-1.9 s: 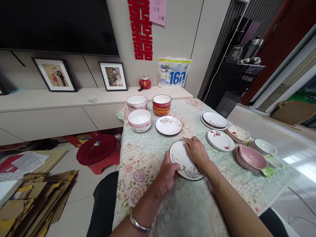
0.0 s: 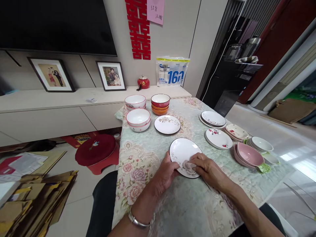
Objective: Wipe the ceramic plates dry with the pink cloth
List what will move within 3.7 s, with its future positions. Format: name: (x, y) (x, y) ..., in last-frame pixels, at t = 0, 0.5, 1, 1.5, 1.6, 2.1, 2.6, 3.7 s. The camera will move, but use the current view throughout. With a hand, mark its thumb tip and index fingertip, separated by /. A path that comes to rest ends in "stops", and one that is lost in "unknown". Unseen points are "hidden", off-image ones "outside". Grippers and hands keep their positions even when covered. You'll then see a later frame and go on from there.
white floral plate with dark rim: (187, 158) (187, 158) (187, 157) (187, 157) (187, 157) (187, 158) (188, 158) (187, 167)
pink cloth: (189, 166) (178, 146) (182, 145) (185, 162) (179, 157) (190, 168) (193, 143) (187, 145)
left hand: (181, 168)/(178, 150) (181, 168)/(178, 149) (181, 170)/(179, 149) (181, 172)/(179, 151) (180, 173)/(179, 151) (182, 171)/(179, 150) (184, 170)/(179, 152) (181, 158)/(178, 150)
right hand: (193, 165)/(187, 168) (181, 148)/(177, 149) (183, 147)/(183, 149) (186, 162)/(189, 168) (180, 157)/(184, 164) (192, 168)/(192, 171) (194, 143)/(193, 141) (185, 142)/(181, 141)

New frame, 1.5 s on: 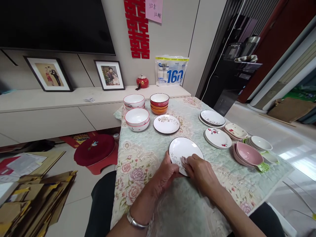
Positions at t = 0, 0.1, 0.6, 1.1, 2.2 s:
white floral plate with dark rim: (186, 157) (187, 157) (187, 158) (187, 158) (187, 167)
pink cloth: (184, 162) (179, 157) (190, 168) (192, 143) (186, 144)
left hand: (180, 172)/(178, 150) (180, 172)/(179, 150) (181, 171)/(178, 150) (183, 170)/(178, 152) (180, 158)/(177, 150)
right hand: (186, 162)/(189, 168) (180, 157)/(183, 163) (191, 167)/(192, 171) (194, 143)/(192, 141) (185, 141)/(180, 140)

